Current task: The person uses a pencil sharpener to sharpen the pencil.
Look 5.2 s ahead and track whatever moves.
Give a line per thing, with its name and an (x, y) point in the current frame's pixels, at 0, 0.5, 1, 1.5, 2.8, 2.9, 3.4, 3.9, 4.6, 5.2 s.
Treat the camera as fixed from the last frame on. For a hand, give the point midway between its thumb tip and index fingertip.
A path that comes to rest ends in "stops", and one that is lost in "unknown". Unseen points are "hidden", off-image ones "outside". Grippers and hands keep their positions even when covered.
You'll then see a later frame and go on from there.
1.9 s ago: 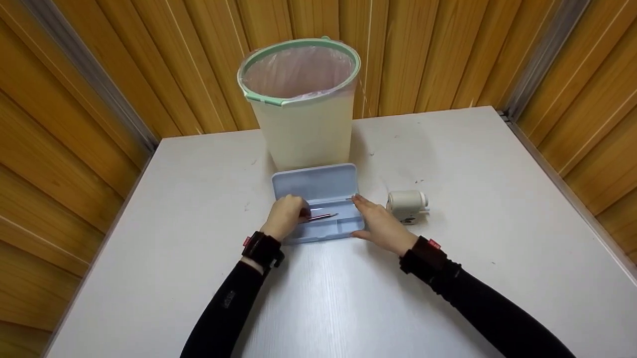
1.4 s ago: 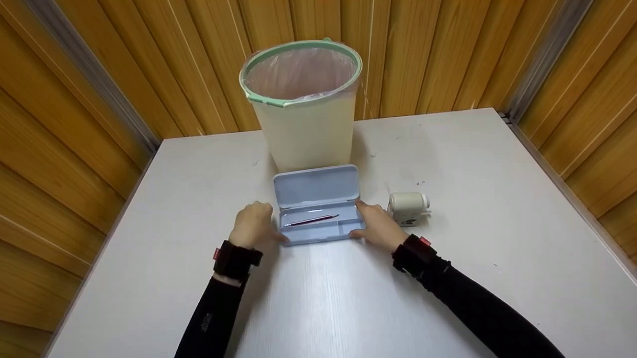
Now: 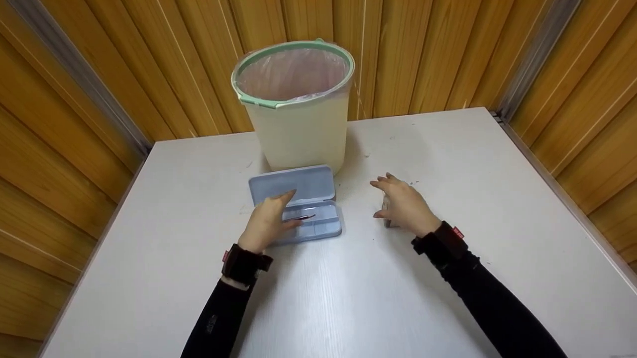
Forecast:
white crank pencil sharpener: (390, 212) (398, 209) (393, 204) (391, 203) (387, 207) (384, 206) (382, 199) (376, 192) stops
left hand: (303, 210) (345, 212) (376, 211) (388, 212) (374, 201) (375, 204) (386, 210) (378, 204) stops
right hand: (378, 203) (399, 208) (401, 201) (399, 202) (392, 210) (391, 207) (388, 200) stops

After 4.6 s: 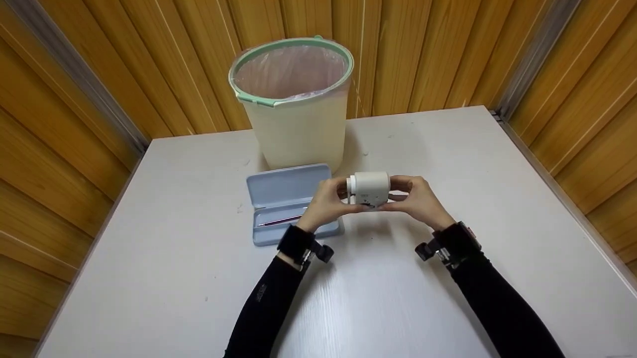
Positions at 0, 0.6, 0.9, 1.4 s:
white crank pencil sharpener: (369, 189) (373, 189) (367, 187) (353, 180)
clear shavings drawer: hidden hidden (386, 199) (392, 184)
left hand: (371, 200) (374, 200) (368, 197) (356, 192)
right hand: (384, 199) (387, 199) (394, 197) (406, 187)

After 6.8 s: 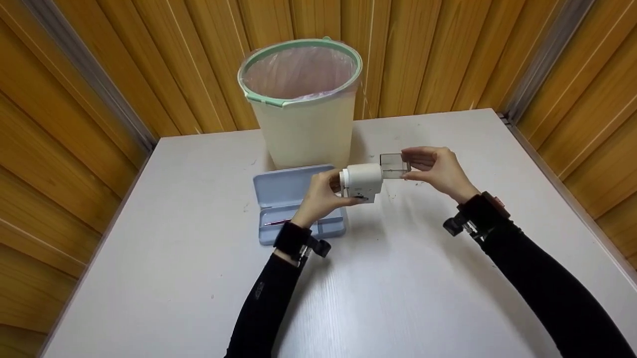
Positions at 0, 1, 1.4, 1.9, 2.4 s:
clear shavings drawer: (394, 165) (387, 193) (385, 192) (379, 199) (379, 200)
right hand: (407, 168) (394, 190) (390, 190) (384, 192) (384, 193)

